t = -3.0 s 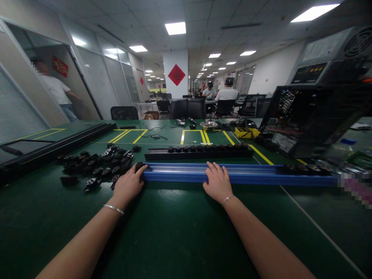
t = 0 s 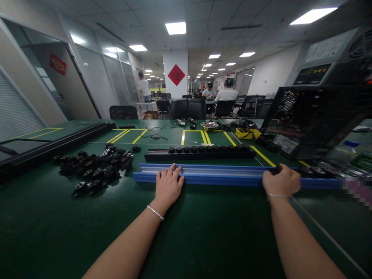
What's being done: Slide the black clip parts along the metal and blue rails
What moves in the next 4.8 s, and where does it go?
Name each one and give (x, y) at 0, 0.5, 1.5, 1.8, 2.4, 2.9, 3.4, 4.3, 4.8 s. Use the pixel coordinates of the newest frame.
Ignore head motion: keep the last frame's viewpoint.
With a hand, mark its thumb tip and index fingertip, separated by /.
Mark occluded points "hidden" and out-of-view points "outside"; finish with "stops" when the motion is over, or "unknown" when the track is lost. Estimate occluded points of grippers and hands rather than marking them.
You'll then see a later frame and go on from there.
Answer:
black plastic clip: (277, 169) (271, 171) (265, 171) (264, 171) (259, 170) (257, 169) (255, 169) stops
right hand: (268, 171)/(278, 165) (268, 171)/(270, 167) (262, 170)/(261, 168) (261, 171)/(261, 168) (256, 169)/(256, 165) (253, 169)/(254, 164) (251, 168)/(253, 165) (251, 169)/(255, 163) (248, 170)/(253, 165)

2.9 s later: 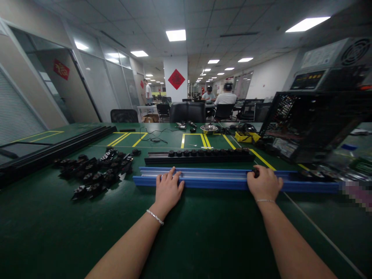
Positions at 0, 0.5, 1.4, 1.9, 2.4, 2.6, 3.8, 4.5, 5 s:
black plastic clip: (256, 173) (254, 172) (253, 172) (252, 172) (244, 172) (244, 172) (233, 173) (228, 172) (225, 173)
right hand: (253, 172)/(254, 168) (251, 172)/(253, 168) (250, 173)/(254, 167) (247, 173)/(252, 168) (241, 174)/(244, 168) (241, 174)/(243, 169) (231, 174)/(232, 170) (226, 175)/(227, 168) (223, 176)/(224, 168)

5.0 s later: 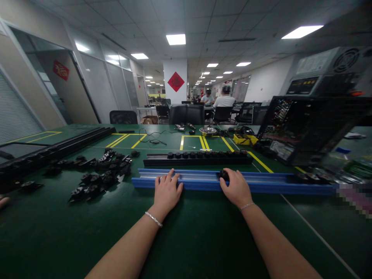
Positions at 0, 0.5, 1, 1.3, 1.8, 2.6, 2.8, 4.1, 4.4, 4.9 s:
black plastic clip: (223, 175) (217, 175) (214, 175) (211, 175) (205, 175) (199, 175) (196, 175) (189, 174) (188, 174) (186, 174)
left hand: (181, 183)/(179, 175) (181, 183)/(179, 175) (181, 183)/(179, 175) (181, 183)/(179, 175) (180, 183)/(178, 180) (185, 185)/(184, 176) (187, 187)/(185, 176) (192, 192)/(193, 174) (193, 192)/(193, 174) (189, 190)/(192, 173)
right hand: (221, 178)/(222, 170) (217, 180)/(218, 170) (217, 179)/(217, 176) (216, 180)/(214, 177) (210, 183)/(208, 176) (204, 187)/(202, 176) (202, 189)/(200, 176) (195, 191)/(193, 177) stops

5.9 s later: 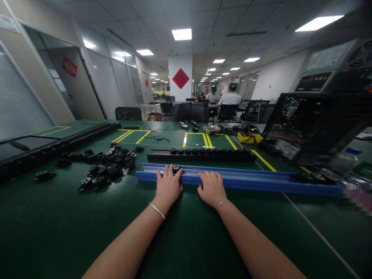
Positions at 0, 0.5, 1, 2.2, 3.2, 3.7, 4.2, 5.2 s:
black plastic clip: (176, 168) (167, 168) (162, 167) (142, 166) (119, 173) stops
black plastic clip: (306, 177) (306, 177) (306, 177) (306, 177) (306, 177) (306, 177) (296, 178) (291, 177)
left hand: (180, 184)/(181, 169) (170, 183)/(172, 168) (165, 183)/(167, 168) (143, 180)/(146, 167) (125, 180)/(124, 173) (179, 182)/(177, 169) (178, 183)/(177, 168) (176, 183)/(177, 169)
right hand: (200, 185)/(198, 176) (201, 184)/(198, 177) (201, 184)/(198, 177) (201, 184)/(198, 178) (200, 185)/(198, 178) (199, 182)/(198, 173) (289, 175)/(308, 172) (286, 175)/(295, 177)

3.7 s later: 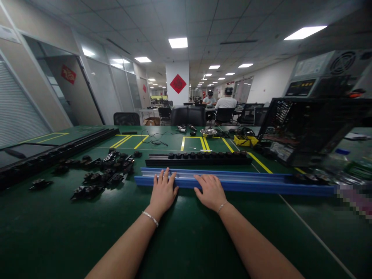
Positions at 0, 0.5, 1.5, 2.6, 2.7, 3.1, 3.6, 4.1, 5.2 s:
black plastic clip: (299, 178) (291, 179) (286, 178) (259, 177) (258, 177) (252, 176) (241, 176) (232, 175) (213, 172)
right hand: (197, 186)/(196, 177) (284, 177)/(302, 173) (281, 177)/(290, 178) (264, 179)/(262, 177) (263, 179)/(261, 177) (259, 179)/(256, 176) (249, 178)/(246, 176) (239, 177)/(236, 176) (218, 179)/(215, 171)

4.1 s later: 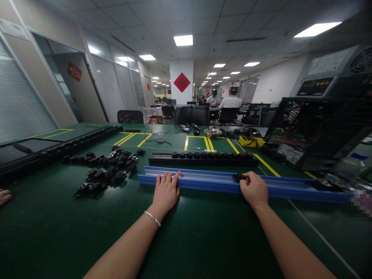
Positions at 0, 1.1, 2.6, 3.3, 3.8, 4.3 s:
black plastic clip: (239, 177) (218, 173) (203, 173) (199, 172) (196, 172) (190, 171)
left hand: (178, 186)/(179, 172) (175, 187)/(178, 169) (197, 184)/(210, 175) (197, 180)/(205, 173) (198, 182)/(201, 172) (192, 182)/(196, 172)
right hand: (245, 180)/(241, 178) (223, 181)/(219, 171) (215, 186)/(207, 173) (217, 186)/(213, 170) (217, 186)/(213, 173) (218, 186)/(214, 176)

